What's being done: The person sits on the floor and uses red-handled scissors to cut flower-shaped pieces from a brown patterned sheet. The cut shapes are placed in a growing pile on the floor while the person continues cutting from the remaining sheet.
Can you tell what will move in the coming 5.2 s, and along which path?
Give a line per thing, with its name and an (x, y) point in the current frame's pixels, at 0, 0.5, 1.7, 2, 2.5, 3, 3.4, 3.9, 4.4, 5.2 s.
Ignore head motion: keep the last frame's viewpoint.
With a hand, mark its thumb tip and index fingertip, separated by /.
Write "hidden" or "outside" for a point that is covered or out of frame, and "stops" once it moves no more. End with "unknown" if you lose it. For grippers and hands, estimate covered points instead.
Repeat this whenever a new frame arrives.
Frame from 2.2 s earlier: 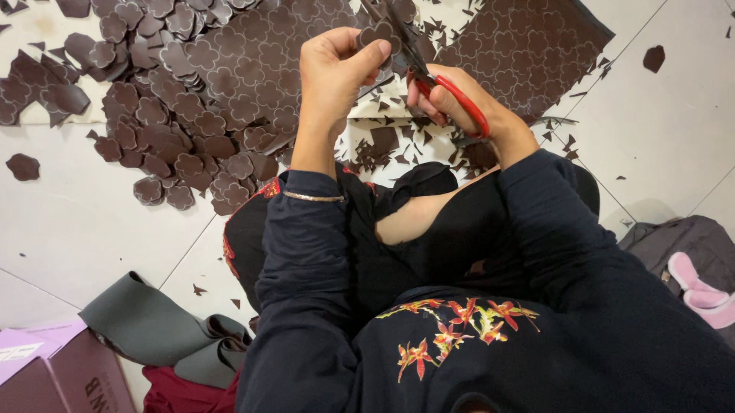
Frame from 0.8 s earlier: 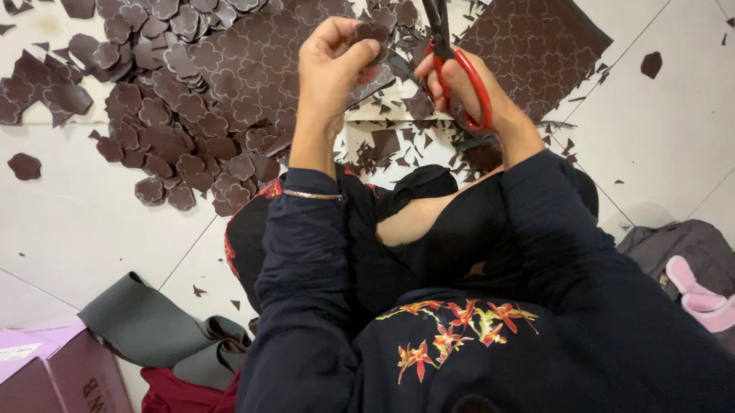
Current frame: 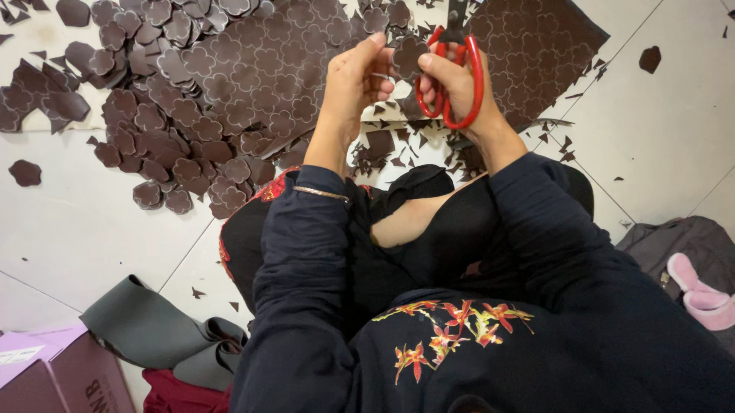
red-handled scissors: (452, 55) (431, 61) (407, 80) (408, 81) (410, 78) (415, 73) (409, 75) (415, 68) (411, 75) (440, 58)
brown flower-shaped piece: (411, 57) (366, 28) (366, 24) (366, 24) (367, 23) (361, 23) (360, 25) (358, 26) (361, 33) (407, 81)
left hand: (382, 42)/(393, 60) (372, 39)/(364, 35) (371, 34)/(362, 30) (371, 34)/(364, 31) (373, 34)/(365, 31) (365, 36)/(358, 30) (364, 38)/(359, 33) (362, 39)/(356, 36) (355, 43)/(357, 38) (406, 91)/(406, 71)
right hand: (426, 56)/(425, 57) (424, 58)/(401, 74) (413, 87)/(396, 102) (415, 86)/(403, 107) (415, 84)/(407, 108) (418, 76)/(403, 101) (413, 83)/(401, 104) (418, 69)/(405, 99) (413, 78)/(400, 102) (412, 80)/(421, 69)

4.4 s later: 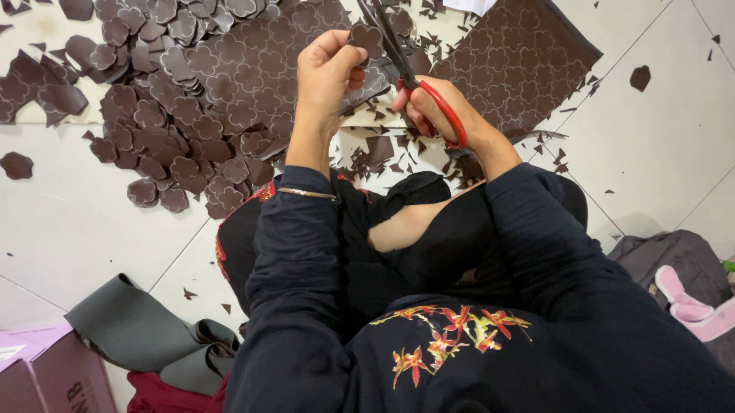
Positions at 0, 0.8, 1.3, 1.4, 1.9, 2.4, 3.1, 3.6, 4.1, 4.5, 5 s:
red-handled scissors: (413, 83) (441, 67) (520, 41) (514, 38) (438, 63) (468, 58) (506, 52) (521, 48) (498, 35) (484, 36) (483, 49)
brown flower-shaped piece: (365, 40) (408, 88) hidden hidden hidden hidden hidden hidden hidden hidden hidden
brown flower-patterned sheet: (264, 71) (264, 71) (264, 71) (264, 71) (347, 49) (440, 36) (453, 23) (466, 32) (420, 22) (366, 11) (391, 33)
left hand: (359, 50)/(361, 45) (407, 99)/(407, 79) (330, 101)/(318, 56) (329, 101)/(319, 57) (374, 69)/(371, 64) (411, 117)/(383, 101) (343, 65)/(367, 45) (364, 65)/(360, 57) (358, 46)/(352, 25) (338, 30)/(355, 17) (378, 55)/(382, 33)
right hand: (415, 86)/(401, 108) (413, 88)/(423, 77) (501, 45)/(522, 39) (485, 39)/(498, 38) (422, 57)/(408, 66) (434, 64)/(438, 61) (474, 47)/(489, 38) (487, 34)/(502, 13) (457, 40)/(469, 24) (445, 41)/(450, 41) (453, 43)/(447, 45)

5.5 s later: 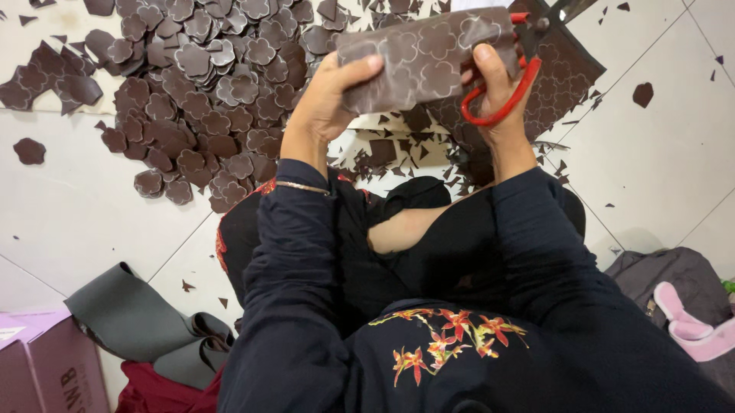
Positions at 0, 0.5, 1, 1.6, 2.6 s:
red-handled scissors: (517, 57) (505, 53) (492, 54) (502, 57) (518, 73)
brown flower-patterned sheet: (423, 60) (403, 49) (393, 62) (411, 69) (423, 58)
left hand: (368, 52)/(380, 42) (366, 92)/(369, 33) (350, 41)/(345, 4) (368, 59)/(363, 18) outside
right hand: (483, 50)/(485, 37) (480, 47)/(475, 39) (457, 59)/(472, 51) (464, 58)/(483, 46) (492, 53)/(493, 59)

